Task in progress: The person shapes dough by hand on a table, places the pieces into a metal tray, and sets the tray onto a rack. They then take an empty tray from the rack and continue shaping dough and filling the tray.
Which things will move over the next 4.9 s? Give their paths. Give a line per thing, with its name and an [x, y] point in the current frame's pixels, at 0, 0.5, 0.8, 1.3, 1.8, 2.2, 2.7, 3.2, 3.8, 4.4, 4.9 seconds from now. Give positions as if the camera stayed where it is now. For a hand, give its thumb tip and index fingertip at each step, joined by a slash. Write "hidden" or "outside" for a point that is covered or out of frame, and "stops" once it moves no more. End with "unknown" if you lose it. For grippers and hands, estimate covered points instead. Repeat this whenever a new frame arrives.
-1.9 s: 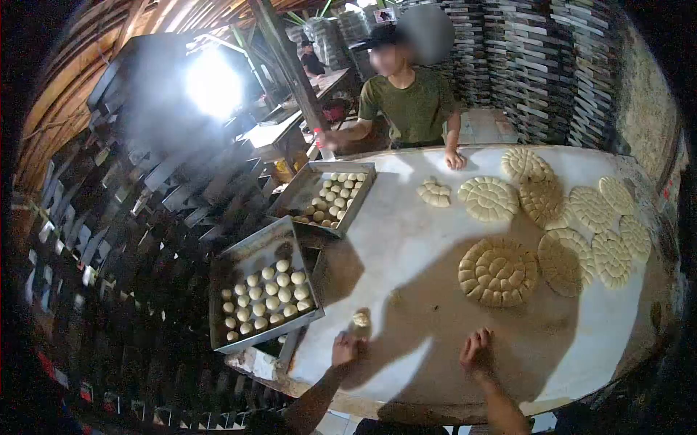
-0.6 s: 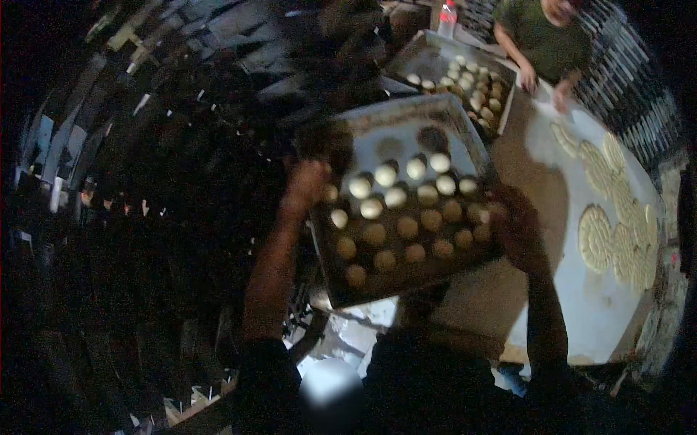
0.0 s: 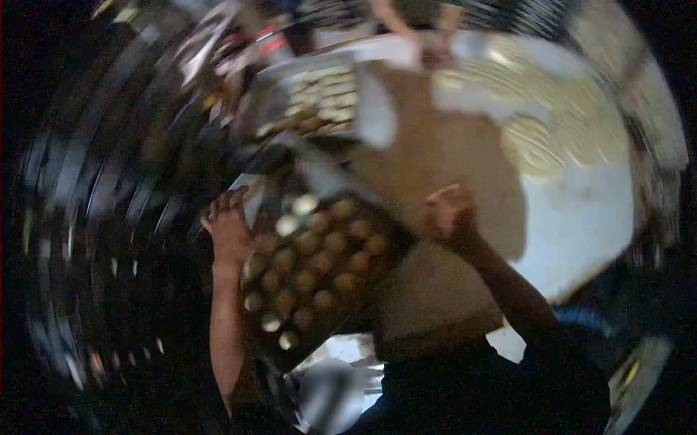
metal tray of dough balls: [316, 256] [293, 250] stops
small dough ball: hidden hidden [461, 90] [463, 124] [512, 223] [477, 297] [420, 312] [448, 309] [407, 273] [290, 253] [290, 205]
small dough ball: hidden hidden hidden hidden hidden [508, 265] [537, 272] [512, 275] [517, 227] [502, 220] [305, 205]
left hand: [270, 220]/[251, 191] [497, 105]/[493, 104] [472, 88]/[470, 77] [473, 116]/[458, 115] [527, 226]/[515, 209] [489, 308]/[472, 296] [438, 296]/[429, 285] [457, 299]/[452, 294] [429, 259]/[422, 252] [290, 270]/[282, 251] [269, 229]/[256, 212]
right hand: [420, 223]/[422, 214] [577, 229]/[578, 234] [578, 220]/[580, 223] [577, 206]/[579, 210] [536, 259]/[517, 265] [513, 298]/[520, 277] [540, 269]/[542, 265] [519, 273]/[518, 263] [521, 220]/[523, 216] [488, 216]/[482, 219] [288, 222]/[282, 205]

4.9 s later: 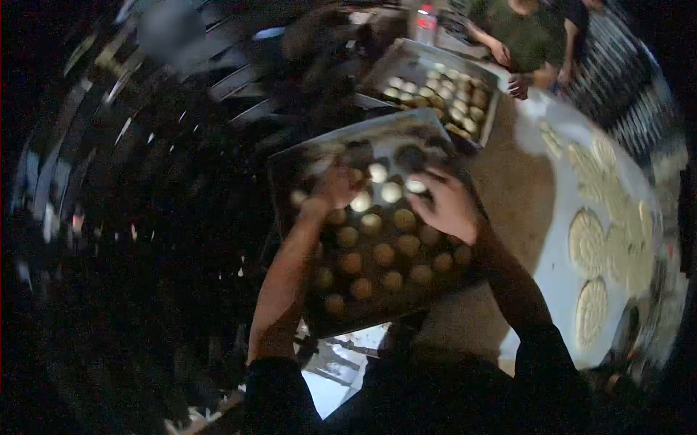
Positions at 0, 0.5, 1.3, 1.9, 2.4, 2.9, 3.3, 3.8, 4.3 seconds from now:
small dough ball: [416, 185] [457, 209] stops
small dough ball: hidden hidden hidden [567, 255] [476, 318] [493, 285] [466, 304] [461, 300] [479, 314]
small dough ball: hidden hidden hidden hidden [542, 348] [564, 318] [562, 314] [543, 304] [513, 277]
left hand: [365, 187]/[358, 163] [575, 241]/[571, 222] [566, 155]/[565, 150] [574, 262]/[568, 258] [486, 322]/[481, 312] [506, 305]/[500, 294] [481, 304]/[477, 300] [478, 291]/[472, 284] [493, 317]/[494, 308]
right hand: [418, 195]/[420, 177] [564, 308]/[564, 310] [572, 317]/[571, 321] [564, 319]/[559, 312] [546, 346]/[543, 338] [556, 314]/[561, 310] [555, 310]/[557, 305] [538, 298]/[540, 298] [506, 277]/[508, 272]

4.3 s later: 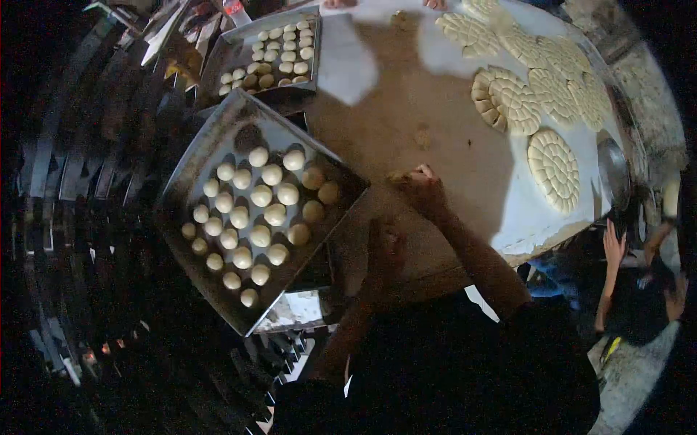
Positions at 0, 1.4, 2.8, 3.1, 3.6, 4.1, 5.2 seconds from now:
small dough ball: [389, 239] [461, 234] [407, 204] [401, 249] [386, 236] [394, 262] hidden
small dough ball: [412, 181] [485, 232] [479, 195] [509, 203] [511, 177] [515, 197] hidden
left hand: [406, 235]/[406, 224] [454, 246]/[454, 227] [420, 202]/[410, 198] [413, 239]/[409, 236] [412, 220]/[406, 212] [394, 265]/[388, 240] [449, 64]/[447, 61]
right hand: [403, 185]/[403, 179] [471, 234]/[478, 225] [472, 201]/[475, 191] [496, 200]/[496, 193] [499, 171]/[500, 166] [506, 189]/[507, 190] [497, 192]/[500, 192]

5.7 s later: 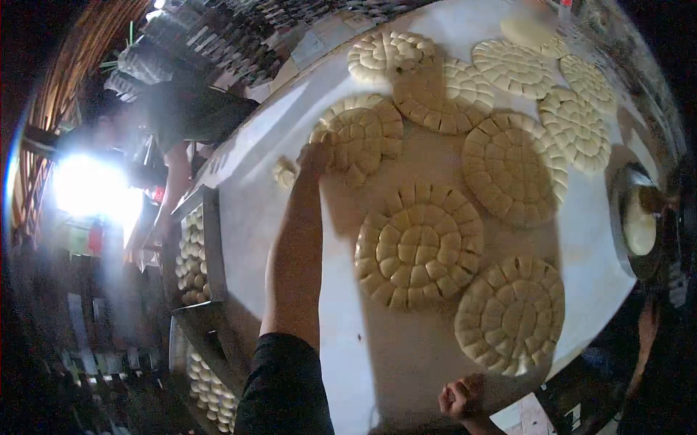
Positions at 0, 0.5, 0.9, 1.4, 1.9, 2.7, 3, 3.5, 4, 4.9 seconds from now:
small dough ball: [319, 146] [311, 165] [307, 362] outside [291, 412] outside [302, 407] [162, 394] [172, 356] hidden
small dough ball: hidden hidden hidden outside [421, 402] [412, 396] [378, 376] [336, 410] [190, 372] hidden
left hand: [331, 145]/[323, 147] [332, 177]/[321, 176] [317, 350]/[321, 342] outside/[272, 429] [321, 407]/[305, 400] [316, 423]/[312, 417] [314, 399]/[309, 389] [176, 393]/[168, 382] [168, 362]/[162, 351] [362, 192]/[350, 185]
right hand: [445, 392]/[452, 393] [443, 398]/[448, 398] [437, 397]/[440, 390] outside/[338, 427] [400, 402]/[413, 391] [395, 389]/[397, 385] [364, 369]/[371, 366] [324, 405]/[333, 398] [190, 374]/[184, 364] [436, 396]/[439, 401]

